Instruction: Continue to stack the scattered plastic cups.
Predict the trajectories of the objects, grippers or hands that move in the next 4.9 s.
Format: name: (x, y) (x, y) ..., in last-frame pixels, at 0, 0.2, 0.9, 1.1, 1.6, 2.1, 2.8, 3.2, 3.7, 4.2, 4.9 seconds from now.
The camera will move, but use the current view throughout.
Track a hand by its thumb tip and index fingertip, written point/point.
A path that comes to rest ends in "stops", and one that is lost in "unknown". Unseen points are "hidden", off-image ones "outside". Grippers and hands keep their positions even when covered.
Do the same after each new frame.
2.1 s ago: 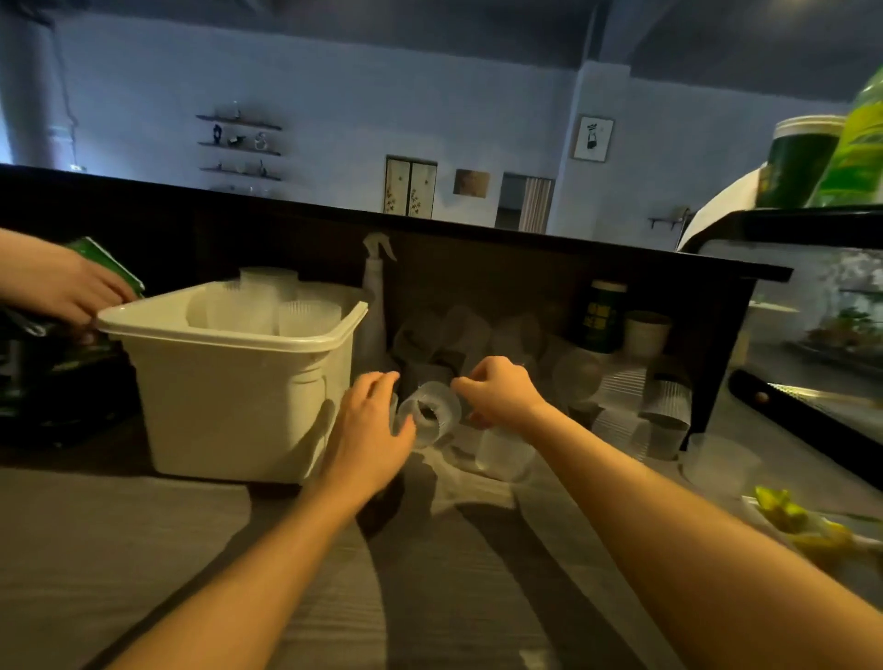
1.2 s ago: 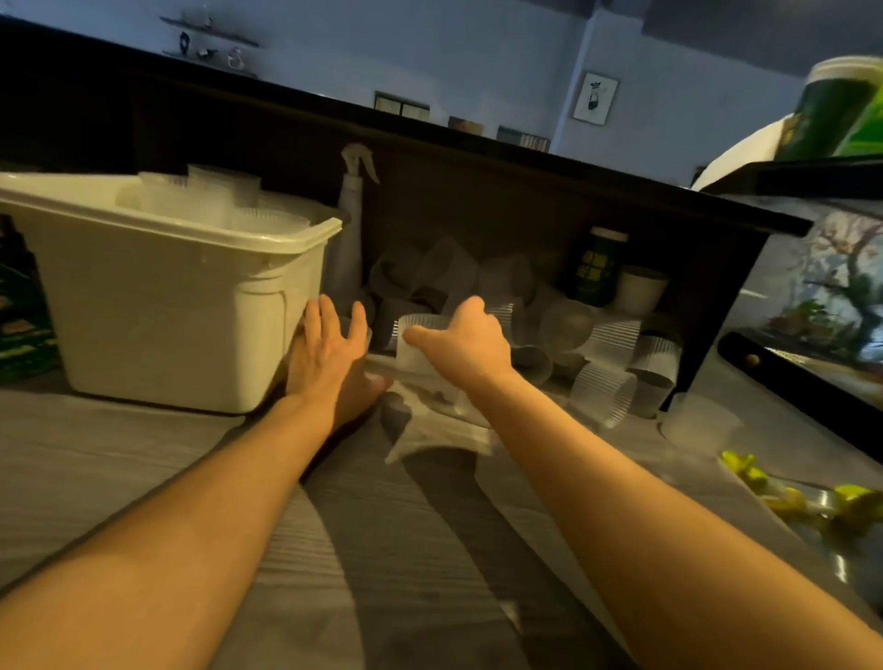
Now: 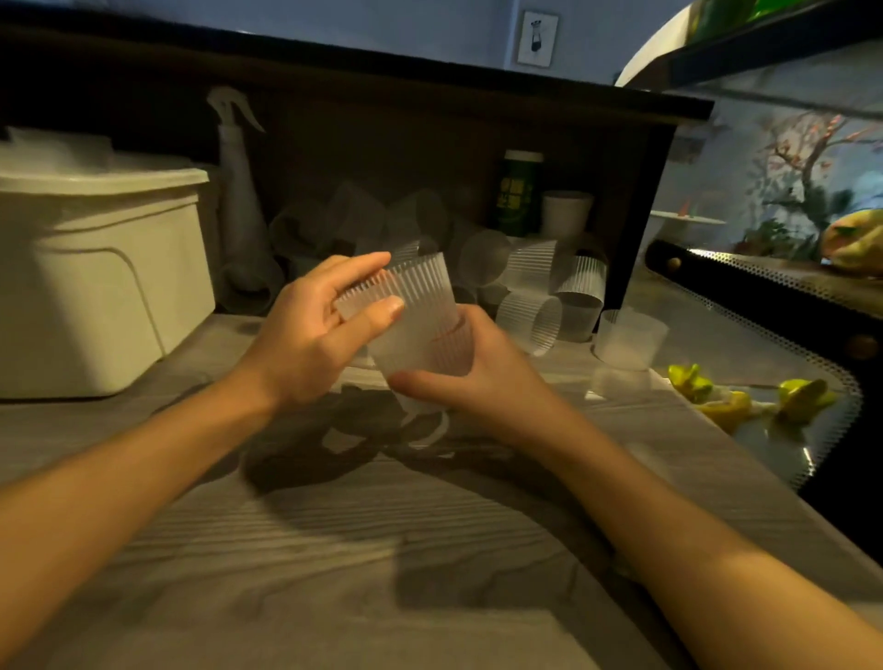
translucent ribbed plastic cup stack: (430, 352) (433, 352) (565, 344) (605, 344) (545, 367) (538, 381) (705, 365) (700, 364) (682, 370) (669, 386) (723, 366)
translucent ribbed plastic cup: (400, 297) (417, 336) hidden hidden hidden hidden hidden hidden hidden hidden hidden
translucent ribbed plastic cup: hidden hidden (416, 331) (436, 321) (492, 332) hidden hidden hidden hidden hidden hidden
translucent ribbed plastic cup: (528, 265) (528, 265) (528, 265) (528, 265) (528, 265) (528, 265) (528, 265) (545, 269) (585, 298) (634, 348) hidden
translucent ribbed plastic cup: (483, 258) (483, 258) (483, 258) (483, 258) (483, 258) (483, 258) (483, 258) (483, 258) (483, 258) (483, 258) (463, 273)
left hand: (400, 298)/(393, 250) (425, 337)/(430, 285) (446, 338)/(395, 312) (459, 323)/(403, 294) (509, 293)/(477, 303) (544, 316)/(523, 279) (540, 270)/(532, 214) (546, 293)/(552, 229) (615, 287)/(558, 240) (660, 343)/(610, 275) (566, 351)/(495, 269)
right hand: (390, 377)/(424, 303) (384, 383)/(421, 307) (528, 367)/(576, 309) (563, 349)/(617, 310) (513, 404)/(553, 304) (496, 411)/(528, 309) (651, 372)/(713, 340) (650, 371)/(714, 345) (630, 389)/(698, 333) (610, 417)/(656, 339) (665, 373)/(726, 339)

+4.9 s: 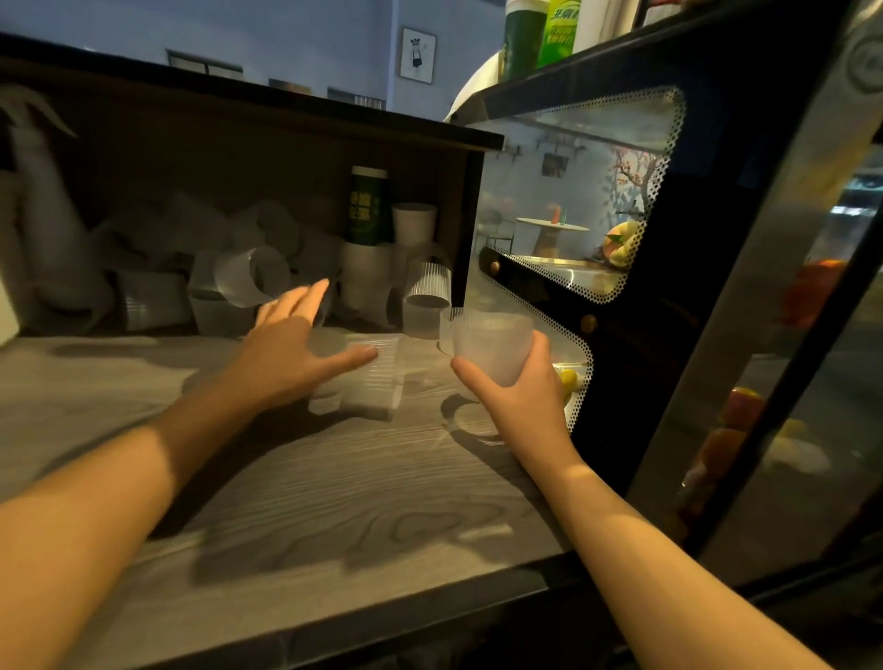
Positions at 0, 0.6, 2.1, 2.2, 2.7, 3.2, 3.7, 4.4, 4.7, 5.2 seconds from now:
translucent ribbed plastic cup stack: (493, 348) (468, 357) (439, 384) (432, 390) (495, 344) (483, 354) (454, 368) (488, 350) (522, 366) (521, 362)
translucent ribbed plastic cup: (308, 282) (293, 297) (422, 358) (419, 371) hidden hidden hidden hidden hidden hidden
translucent ribbed plastic cup: (370, 376) (370, 376) hidden hidden (382, 363) (372, 333) (423, 326) hidden hidden hidden
left hand: (380, 347)/(327, 278) (321, 293)/(268, 253) (444, 339)/(453, 282) (444, 340)/(456, 281) (411, 361)/(368, 287) (399, 335)/(366, 294) (434, 309)/(414, 268) (433, 314)/(419, 290) (409, 338)/(407, 336) (482, 330)/(442, 313)
right hand: (455, 359)/(507, 327) (434, 380)/(483, 336) (413, 421)/(443, 338) (407, 428)/(432, 344) (452, 356)/(512, 329) (444, 376)/(506, 334) (416, 396)/(469, 340) (448, 356)/(499, 330) (491, 346)/(537, 345) (490, 343)/(536, 337)

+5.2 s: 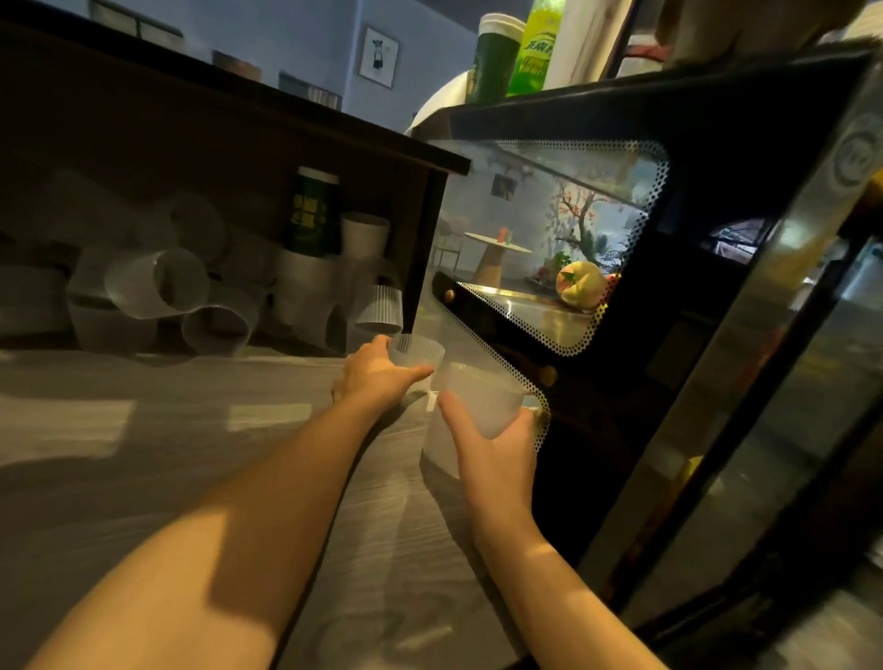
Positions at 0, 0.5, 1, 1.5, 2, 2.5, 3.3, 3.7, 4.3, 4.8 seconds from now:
translucent ribbed plastic cup stack: (476, 412) (452, 403) (422, 418) (453, 403) (465, 406) (464, 409) (458, 402) (411, 409) (413, 407) (465, 409)
translucent ribbed plastic cup: (415, 359) (379, 336) (423, 389) hidden hidden hidden hidden hidden hidden hidden
translucent ribbed plastic cup: (378, 308) (378, 308) (378, 308) (378, 308) (381, 305) (392, 312) (360, 332) (381, 373) hidden hidden
translucent ribbed plastic cup: (372, 344) (372, 344) (372, 344) (372, 344) (372, 344) (391, 352) (396, 359) stops
left hand: (433, 364)/(390, 340) (378, 314)/(354, 311) (411, 374)/(377, 314) (385, 346)/(386, 322) (389, 310)/(350, 306) (406, 322)/(370, 317) (350, 347)/(324, 309) (375, 366)/(368, 308) (414, 394)/(405, 324) (373, 355)/(343, 331)
right hand: (444, 390)/(493, 383) (407, 409)/(474, 385) (374, 440)/(437, 383) (410, 402)/(469, 378) (433, 388)/(483, 384) (429, 388)/(479, 384) (413, 405)/(490, 376) (377, 448)/(439, 378) (371, 447)/(434, 367) (427, 397)/(486, 387)

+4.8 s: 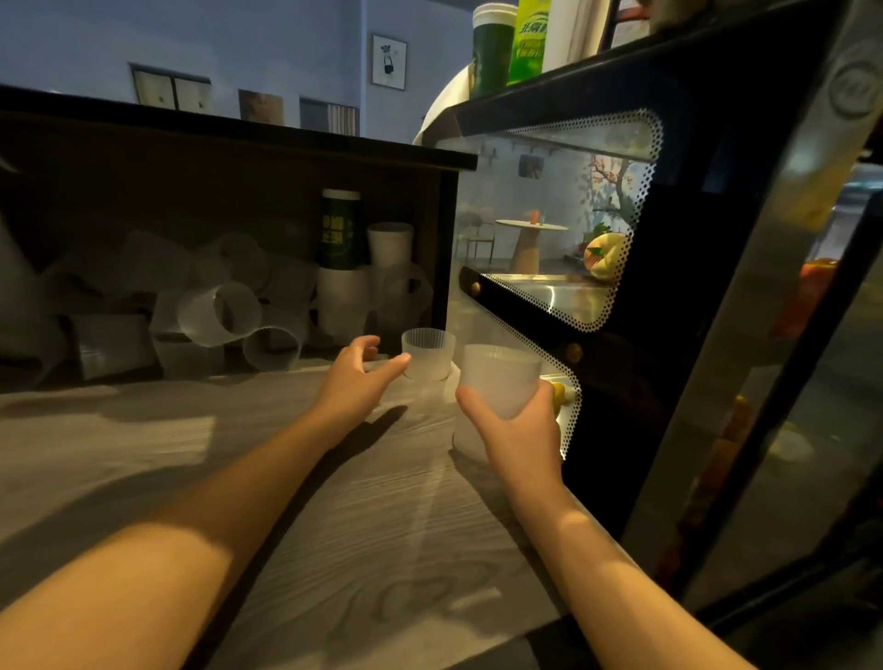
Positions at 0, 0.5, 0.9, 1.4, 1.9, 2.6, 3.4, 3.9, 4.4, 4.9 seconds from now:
translucent ribbed plastic cup stack: (497, 394) (496, 394) (499, 392) (463, 398) (461, 388) (462, 344) (405, 344) (405, 348) (384, 349) (331, 393)
translucent ribbed plastic cup: (428, 354) (421, 350) (398, 333) (448, 348) (460, 358) hidden hidden hidden hidden hidden
translucent ribbed plastic cup: (219, 314) (219, 314) (219, 314) (219, 314) (219, 314) (219, 314) (225, 315) (252, 319) (249, 328) (294, 379)
left hand: (408, 354)/(380, 335) (435, 342)/(400, 336) (392, 321)/(384, 320) (453, 350)/(418, 302) (456, 380)/(424, 295) (387, 361)/(372, 327) (232, 358)/(188, 294) (263, 350)/(223, 296) (242, 312)/(221, 307) (315, 346)/(298, 322)
right hand: (459, 386)/(516, 371) (459, 389)/(513, 371) (462, 390)/(513, 367) (424, 426)/(478, 366) (418, 425)/(474, 362) (425, 363)/(478, 331) (378, 364)/(424, 334) (377, 368)/(425, 336) (357, 377)/(400, 330) (324, 434)/(339, 347)

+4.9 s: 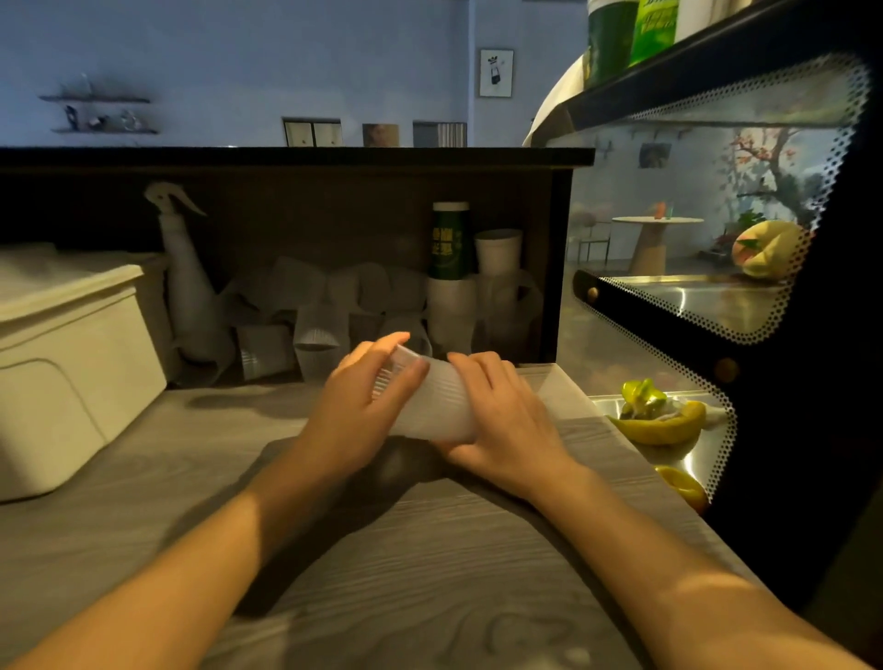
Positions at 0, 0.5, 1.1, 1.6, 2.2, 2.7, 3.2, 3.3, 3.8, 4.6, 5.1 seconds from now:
translucent ribbed plastic cup stack: (439, 402) (487, 360) (483, 355) (485, 356) (487, 361) (449, 386) (430, 396) (432, 395) (433, 384) (639, 391) (671, 391)
translucent ribbed plastic cup: hidden hidden hidden (408, 323) (389, 337) (393, 355) (388, 355) (392, 359) hidden hidden hidden
translucent ribbed plastic cup: (401, 349) (401, 349) (401, 349) (401, 349) (401, 349) (401, 349) (401, 349) (401, 349) (401, 349) (401, 349) (567, 380)
left hand: (423, 355)/(408, 331) (403, 326)/(377, 290) (362, 326)/(362, 293) (421, 337)/(401, 281) (393, 336)/(362, 284) (396, 368)/(383, 316) (393, 361)/(381, 304) (394, 365)/(383, 296) (408, 382)/(408, 314) (536, 345)/(516, 357) (570, 357)/(545, 350)
right hand: (431, 442)/(447, 356) (452, 387)/(508, 340) (454, 377)/(503, 343) (457, 377)/(504, 344) (456, 382)/(505, 340) (416, 427)/(455, 348) (397, 441)/(434, 351) (398, 442)/(435, 351) (403, 424)/(443, 344) (590, 403)/(660, 365) (636, 391)/(695, 360)

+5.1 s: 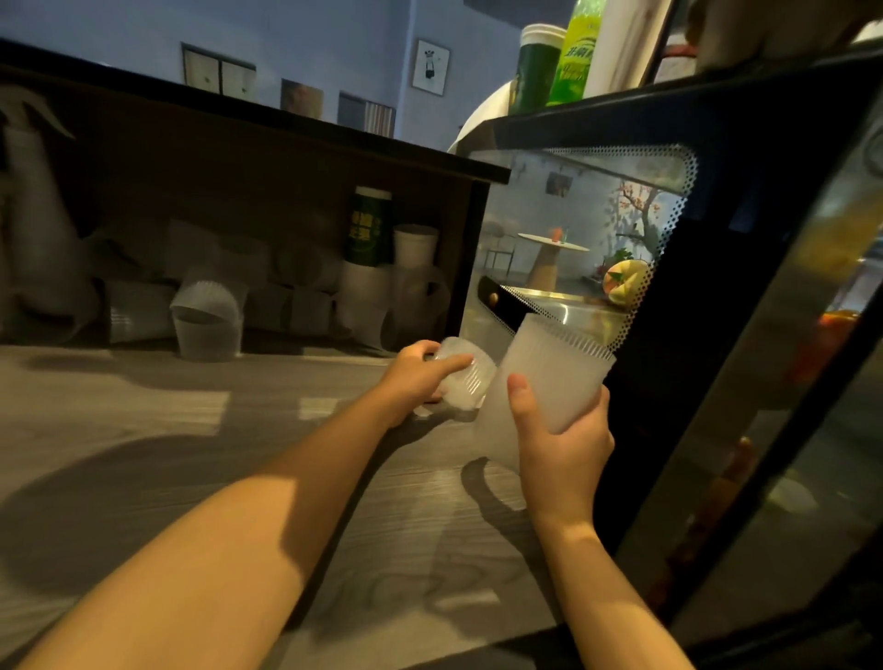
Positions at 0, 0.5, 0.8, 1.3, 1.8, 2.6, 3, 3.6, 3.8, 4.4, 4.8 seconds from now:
translucent ribbed plastic cup stack: (545, 387) (488, 377) (420, 383) (327, 332) (354, 331) (369, 339) (317, 355) (289, 375) (282, 374) (323, 339) (314, 342)
translucent ribbed plastic cup: (464, 373) (259, 320) hidden hidden hidden hidden hidden hidden hidden hidden hidden
translucent ribbed plastic cup: hidden hidden hidden hidden hidden (209, 278) (241, 326) (242, 351) hidden hidden hidden
left hand: (469, 353)/(448, 345) (346, 339)/(312, 276) (361, 349)/(336, 285) (322, 345)/(300, 276) (226, 321)/(176, 283) (220, 288)/(168, 261) (216, 309)/(222, 261) (227, 322)/(247, 285) (274, 340)/(272, 286) (236, 306)/(194, 244) (191, 264)/(184, 233)
right hand: (519, 383)/(565, 363) (444, 406)/(522, 344) (384, 432)/(427, 348) (291, 376)/(343, 300) (317, 349)/(377, 305) (329, 362)/(394, 319) (281, 401)/(335, 315) (256, 420)/(296, 325) (251, 425)/(287, 326) (290, 376)/(347, 313) (283, 382)/(341, 311)

